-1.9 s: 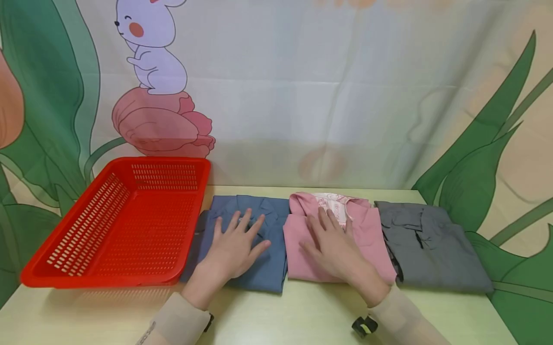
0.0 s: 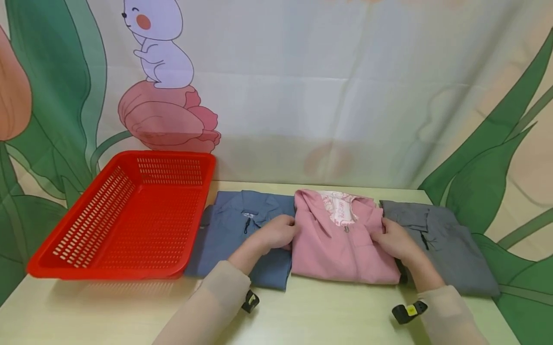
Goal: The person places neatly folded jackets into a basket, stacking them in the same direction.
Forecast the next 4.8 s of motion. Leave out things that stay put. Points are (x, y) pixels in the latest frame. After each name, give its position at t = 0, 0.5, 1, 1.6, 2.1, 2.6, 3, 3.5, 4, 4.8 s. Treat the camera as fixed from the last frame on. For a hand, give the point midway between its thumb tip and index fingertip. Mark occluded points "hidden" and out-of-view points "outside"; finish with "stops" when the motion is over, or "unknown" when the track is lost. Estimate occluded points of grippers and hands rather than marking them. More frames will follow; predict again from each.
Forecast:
pink folded jacket: (343, 237) (342, 237) (343, 237) (343, 235) (343, 234) (336, 234) (335, 235) (335, 236) (342, 232) (299, 227)
left hand: (292, 223) (296, 226) (297, 216) (296, 207) (297, 205) (290, 207) (289, 209) (289, 210) (291, 203) (251, 194)
right hand: (358, 220) (358, 221) (363, 220) (363, 218) (361, 217) (351, 216) (350, 218) (355, 221) (362, 212) (326, 200)

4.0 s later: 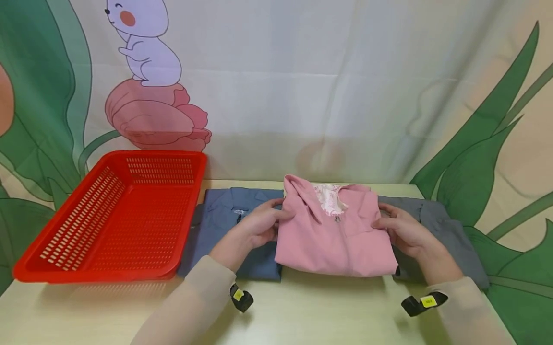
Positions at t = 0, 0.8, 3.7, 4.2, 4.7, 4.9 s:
pink folded jacket: (334, 229) (291, 224) (123, 211) (127, 224) stops
left hand: (284, 201) (243, 192) unknown
right hand: (354, 208) (318, 197) (184, 187) (183, 199) (220, 221) (229, 225)

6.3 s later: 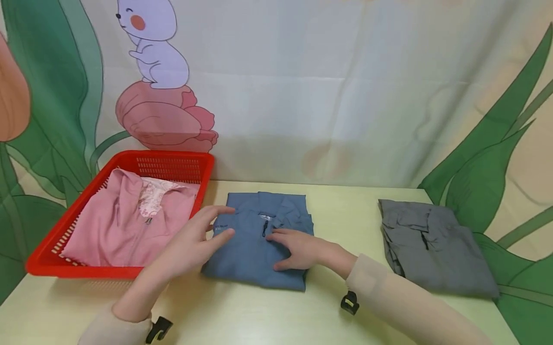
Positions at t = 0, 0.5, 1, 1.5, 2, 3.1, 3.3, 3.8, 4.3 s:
blue folded jacket: (261, 240) (281, 242) (286, 244) (287, 244) (284, 241) (281, 244) (281, 243) (282, 246) (282, 252)
left hand: (233, 215) (246, 227) (246, 224) (244, 220) (243, 215) (244, 221) (245, 221) (247, 222) (246, 225)
right hand: (264, 243) (282, 245) (304, 220) (324, 231) (313, 228) (309, 225) (308, 223) (307, 220) (304, 221)

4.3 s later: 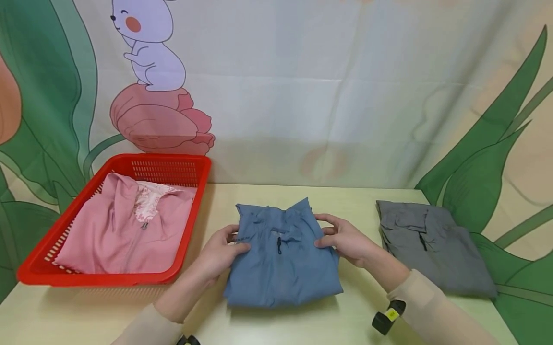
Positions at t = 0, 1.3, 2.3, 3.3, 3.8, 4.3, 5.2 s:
blue folded jacket: (281, 255) (221, 236) (157, 219) (128, 222) stops
left hand: (245, 228) (190, 205) (133, 194) (102, 191) unknown
right hand: (302, 223) (255, 200) (206, 188) (191, 192) (222, 199) (249, 209) (287, 228)

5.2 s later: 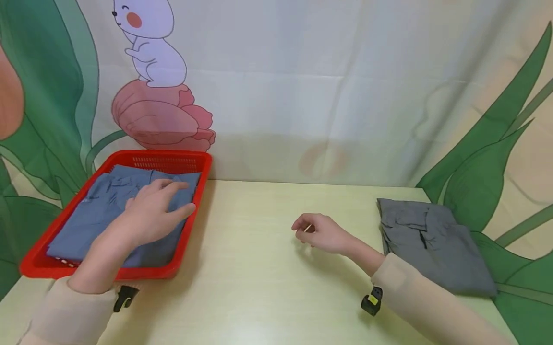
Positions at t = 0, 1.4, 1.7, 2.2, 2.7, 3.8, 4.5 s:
gray folded jacket: (433, 247) (433, 247) (430, 247) (412, 243) (372, 241) (339, 240) (310, 241)
left hand: (196, 195) (241, 223) (241, 224) (243, 226) (247, 234) (260, 245) (258, 240)
right hand: (288, 226) (397, 208) (405, 219) (382, 222) (350, 220) (339, 225) (328, 221)

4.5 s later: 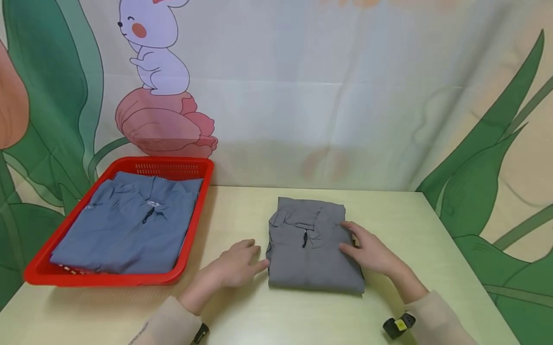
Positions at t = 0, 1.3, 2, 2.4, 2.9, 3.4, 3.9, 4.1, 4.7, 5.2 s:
gray folded jacket: (312, 245) (311, 247) (262, 237) (187, 213) (130, 222) (141, 223) stops
left hand: (260, 245) (270, 228) (226, 212) (157, 185) (109, 186) (157, 198) (157, 207) (159, 206) (184, 230) (167, 195)
right hand: (329, 226) (326, 229) (283, 212) (227, 192) (186, 195) (164, 212) (167, 222) (172, 216) (218, 259) (230, 261)

